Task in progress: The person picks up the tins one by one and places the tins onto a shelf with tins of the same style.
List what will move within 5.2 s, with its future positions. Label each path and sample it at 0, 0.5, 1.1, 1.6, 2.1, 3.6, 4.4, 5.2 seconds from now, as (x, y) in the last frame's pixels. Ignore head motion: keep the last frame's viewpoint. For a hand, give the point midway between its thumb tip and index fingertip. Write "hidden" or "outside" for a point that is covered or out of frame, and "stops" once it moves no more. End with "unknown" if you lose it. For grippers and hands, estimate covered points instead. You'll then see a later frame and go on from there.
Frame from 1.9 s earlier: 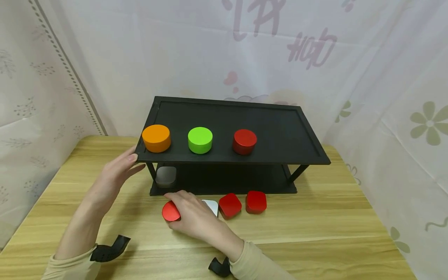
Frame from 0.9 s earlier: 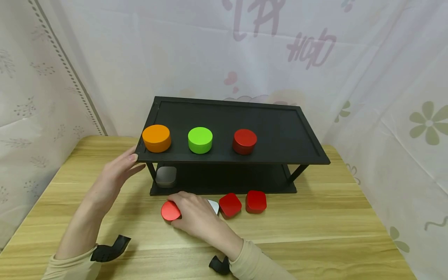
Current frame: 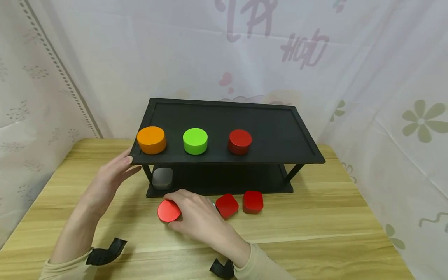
round red tin: (169, 212) (172, 212) (188, 202) (218, 184) (257, 168) (283, 148) (284, 144) (282, 143)
right hand: (159, 214) (162, 213) (178, 204) (208, 186) (248, 168) (276, 146) (276, 141) (275, 140)

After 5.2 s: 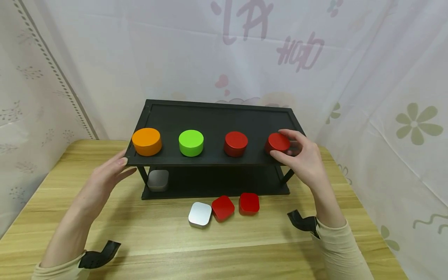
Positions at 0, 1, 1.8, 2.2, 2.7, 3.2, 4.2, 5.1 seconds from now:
right hand: (271, 142) (271, 142) (278, 144) (281, 148) (282, 153) (276, 163) (244, 185) (212, 202)

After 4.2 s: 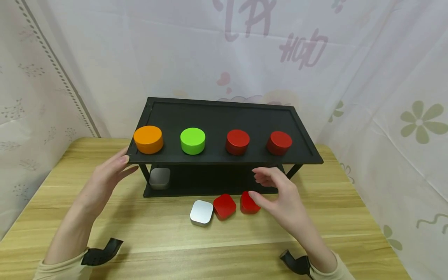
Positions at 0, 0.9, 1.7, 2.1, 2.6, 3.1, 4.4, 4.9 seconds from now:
square silver tin: (202, 212) (202, 212) (202, 212) (202, 212) (202, 212) (200, 213) (196, 200) (196, 192)
right hand: (246, 184) (213, 200) (204, 206) (199, 209) (195, 213) (194, 214) (189, 201) (188, 192)

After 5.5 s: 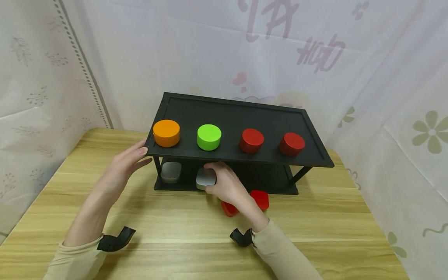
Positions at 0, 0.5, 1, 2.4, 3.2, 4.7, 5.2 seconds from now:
right hand: (200, 178) (199, 174) (198, 172) (197, 172) (201, 171) (232, 184) (239, 191)

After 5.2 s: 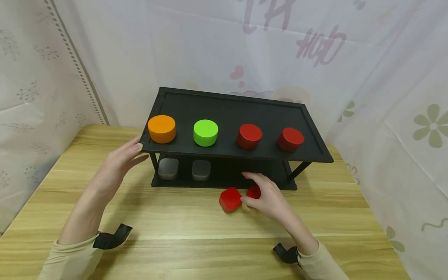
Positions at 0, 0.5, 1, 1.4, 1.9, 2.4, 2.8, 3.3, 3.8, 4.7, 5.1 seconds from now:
square red tin: (255, 195) (255, 195) (255, 195) (255, 195) (258, 196) (258, 191) (258, 187) (255, 182) (249, 177) (243, 172) (241, 172)
right hand: (236, 187) (247, 192) (251, 195) (253, 197) (252, 198) (253, 193) (252, 188) (249, 182) (244, 177) (238, 172) (236, 171)

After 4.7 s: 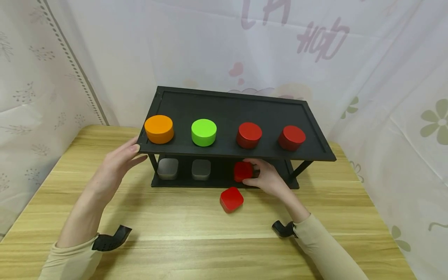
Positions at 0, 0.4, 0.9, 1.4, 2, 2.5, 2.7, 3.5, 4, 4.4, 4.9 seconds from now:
right hand: (238, 171) (236, 171) (236, 171) (238, 171) (244, 172) (248, 174) (249, 176) (247, 185) (243, 190) (239, 192) (233, 196)

